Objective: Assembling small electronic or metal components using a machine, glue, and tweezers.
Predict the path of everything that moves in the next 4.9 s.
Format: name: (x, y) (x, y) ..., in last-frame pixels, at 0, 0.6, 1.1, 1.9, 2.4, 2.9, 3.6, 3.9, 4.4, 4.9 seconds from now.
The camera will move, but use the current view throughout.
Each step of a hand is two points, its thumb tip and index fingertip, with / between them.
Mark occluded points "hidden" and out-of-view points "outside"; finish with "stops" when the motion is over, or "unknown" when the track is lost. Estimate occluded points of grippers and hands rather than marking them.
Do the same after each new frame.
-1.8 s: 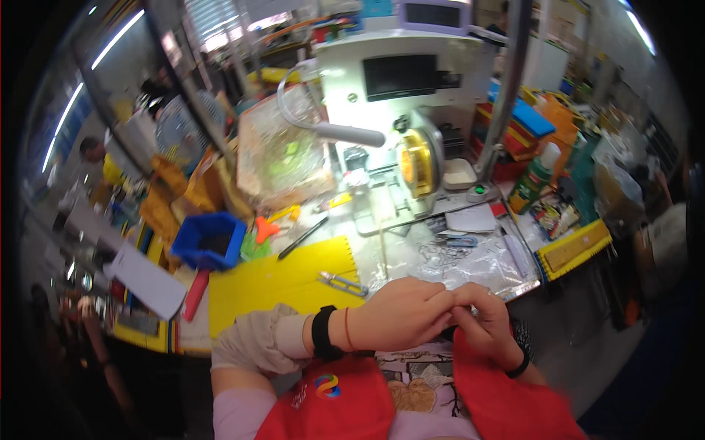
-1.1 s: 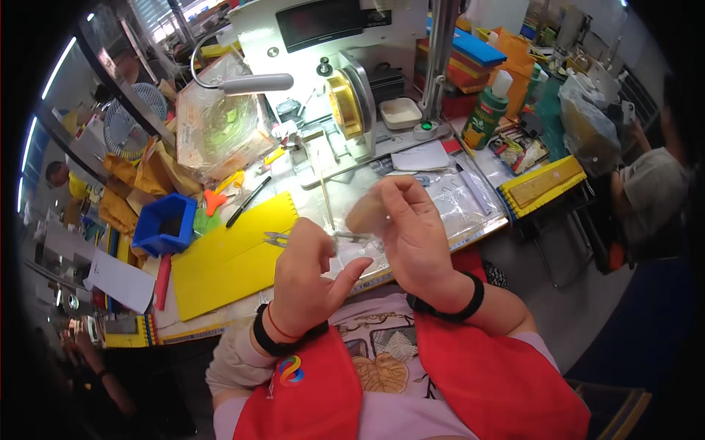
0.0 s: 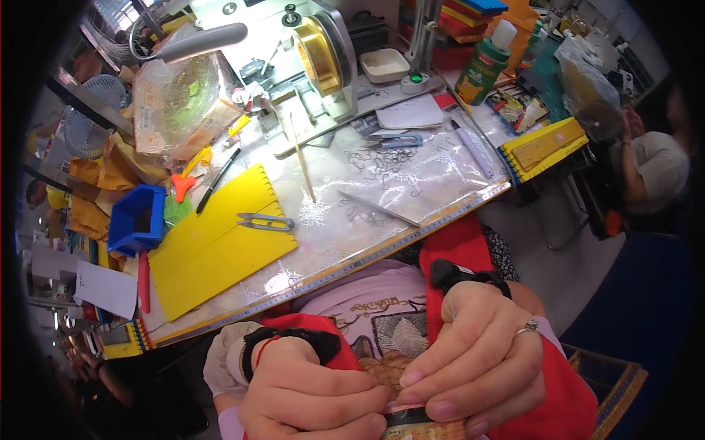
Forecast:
clear cracker packet: (421, 427) (393, 366) (232, 170) (245, 164) stops
square yellow cracker: hidden (420, 433) (454, 407) hidden hidden hidden hidden hidden hidden hidden
light blue thread snips: (398, 141) (398, 141) (398, 141) (398, 141) (383, 143) (345, 146) (288, 117) (282, 113) (278, 106) (285, 110)
left hand: outside (367, 374)/(362, 360) (227, 182)/(222, 174) (218, 182)/(213, 176) (180, 149)/(179, 121) (246, 97)/(245, 85) (235, 87)/(250, 80) (245, 101)/(254, 78) (253, 102)/(252, 97) (179, 90)/(176, 60)
right hand: (449, 428)/(471, 437) (421, 350)/(432, 353) (502, 390)/(481, 388) (443, 345)/(393, 329) (387, 154)/(375, 134) (353, 154)/(359, 145) (282, 95)/(265, 122) (280, 95)/(263, 121) (276, 91)/(265, 118) (279, 93)/(270, 121)

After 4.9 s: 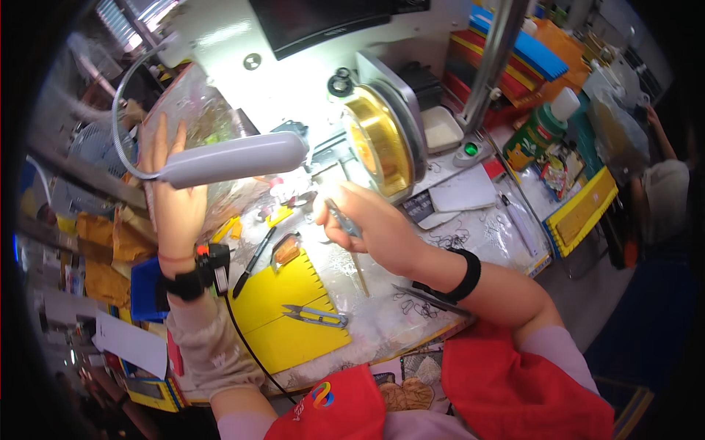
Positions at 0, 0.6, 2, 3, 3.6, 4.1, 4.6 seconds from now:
light blue thread snips: (344, 220) (343, 172) (340, 208) (404, 255) stops
white glue bottle: (564, 104) (564, 104) (564, 104) (596, 162) (435, 194) (485, 169) (582, 99)
small hook on thin fishing line: hidden hidden (326, 202) (350, 214) (344, 217) (347, 213) (340, 218)
left hand: (197, 162)/(188, 124) (282, 201)/(290, 183) (320, 209)/(321, 214) (341, 226)/(344, 228) (336, 233)/(343, 226) (339, 228)/(347, 220) (332, 224)/(337, 224)
right hand: (331, 190)/(321, 221) (313, 175)/(315, 180) (333, 220)/(327, 220) (602, 162)/(586, 120) (403, 191)/(400, 183) (503, 144)/(463, 139) (570, 84)/(589, 90)

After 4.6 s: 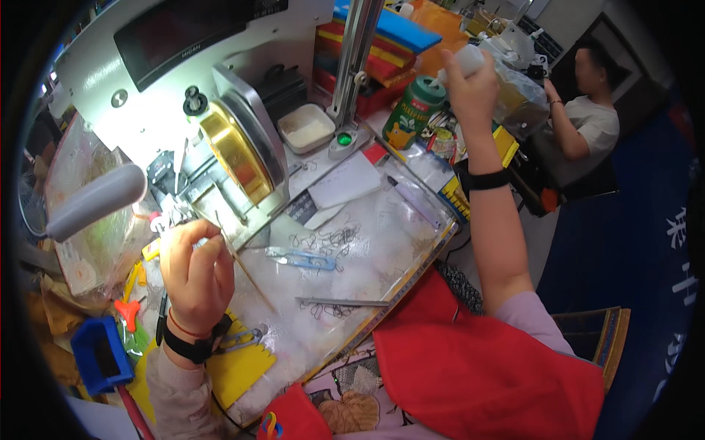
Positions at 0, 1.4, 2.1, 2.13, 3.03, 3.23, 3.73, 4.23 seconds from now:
white glue bottle: (465, 63) (444, 74) stops
metal tweezers: (344, 301) (320, 248) (334, 292) (348, 318) (301, 308) stops
small hook on thin fishing line: (221, 234) (241, 232) (224, 231) (222, 227) hidden hidden hidden hidden
left hand: (216, 242)/(218, 241) (233, 243)/(232, 244) (220, 240)/(217, 239) (216, 237)/(212, 235) (212, 160)/(205, 155) (231, 180)/(234, 182) (245, 228)/(243, 226) (259, 241)/(254, 243)
right hand: (450, 50)/(473, 53) (294, 265)/(287, 240) (310, 304)/(294, 292) (309, 313)/(293, 304) (257, 135)/(253, 125) (309, 121)/(316, 117) outside unknown

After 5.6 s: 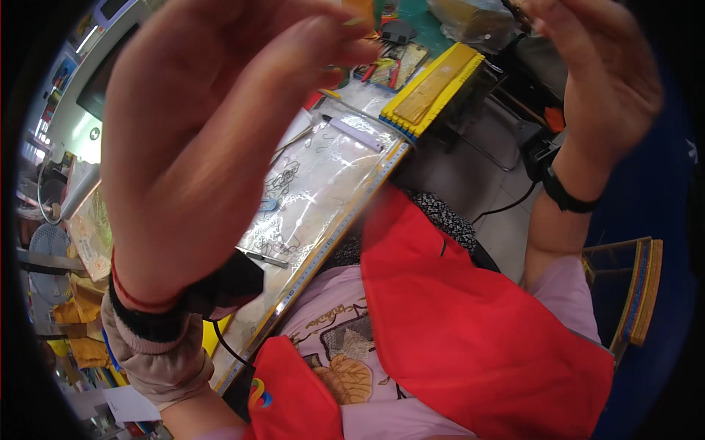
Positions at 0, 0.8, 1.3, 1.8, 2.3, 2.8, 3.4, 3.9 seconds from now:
small hook on thin fishing line: hidden (552, 55) (477, 169) (486, 93) (444, 127) (449, 128) (458, 83) (453, 91)
left hand: (281, 15)/(297, 52) (548, 63)/(534, 64) (464, 185)/(477, 176) (388, 240)/(400, 198) (337, 248)/(341, 224) (305, 256)/(311, 240) (317, 256)/(320, 243) (315, 260)/(315, 245)
right hand: (554, 11)/(560, 2) (569, 63)/(579, 61) (482, 201)/(484, 189) (492, 93)/(487, 94) (452, 127)/(446, 127) (455, 125)/(450, 125) (453, 87)/(454, 89) (451, 96)/(453, 96)

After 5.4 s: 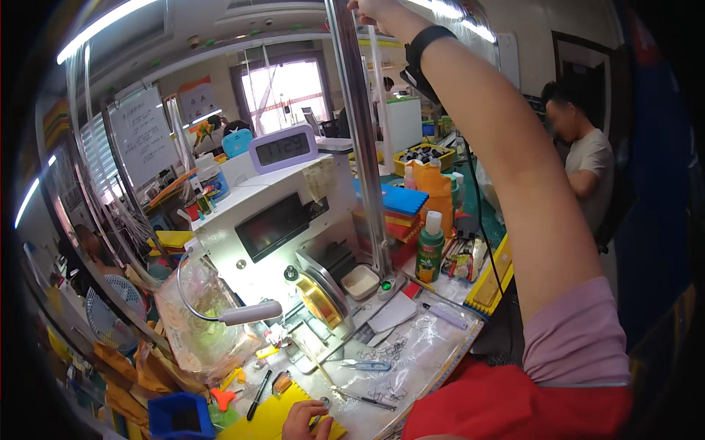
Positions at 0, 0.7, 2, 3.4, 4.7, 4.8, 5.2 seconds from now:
left hand: (327, 419)/(323, 414) (334, 425)/(329, 415) (341, 416)/(340, 405) (395, 386)/(393, 375) (290, 331)/(280, 326) (289, 327)/(280, 322) (247, 333)/(245, 324)
right hand: (356, 3)/(342, 14) (399, 214)/(398, 217) (388, 252)/(385, 252) (421, 366)/(424, 356) (323, 359)/(325, 352) (313, 366)/(315, 358) (288, 322)/(288, 323)

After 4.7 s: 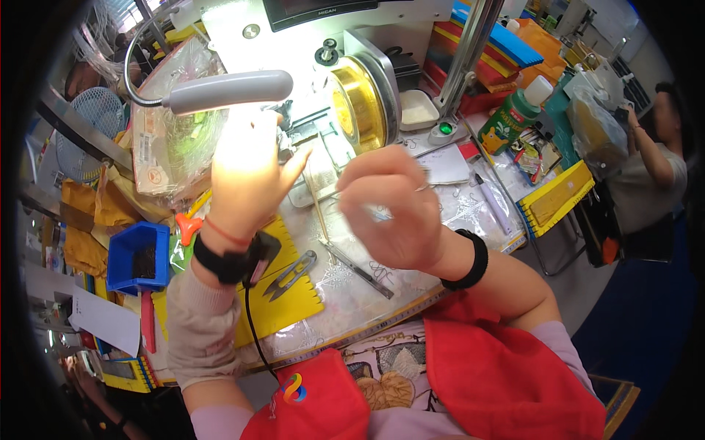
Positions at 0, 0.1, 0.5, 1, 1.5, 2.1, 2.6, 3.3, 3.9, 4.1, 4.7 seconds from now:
clear cracker packet: (267, 213) (267, 213) (267, 213) (267, 213) (267, 213) (263, 217) (288, 246) (290, 246) (276, 236) (251, 215) hidden
square yellow cracker: hidden hidden hidden hidden hidden hidden hidden (299, 245) (344, 259) (413, 427) hidden
left hand: (294, 146)/(282, 134) (295, 139)/(283, 128) (231, 140)/(232, 127) (244, 191)/(239, 167) (256, 202)/(242, 184) (252, 230)/(251, 219) (285, 257)/(284, 240) (277, 256)/(280, 239) (268, 243)/(268, 231) (238, 222)/(240, 214) (288, 271)/(285, 210)
right hand: (332, 205)/(342, 195) (312, 213)/(319, 202) (295, 131)/(295, 133) (290, 134)/(294, 135) (290, 134)/(295, 135) (308, 235)/(306, 226) (308, 246)/(312, 236) (312, 248)/(317, 235) (356, 262)/(363, 235) (442, 418)/(445, 416) (520, 131)/(521, 109)

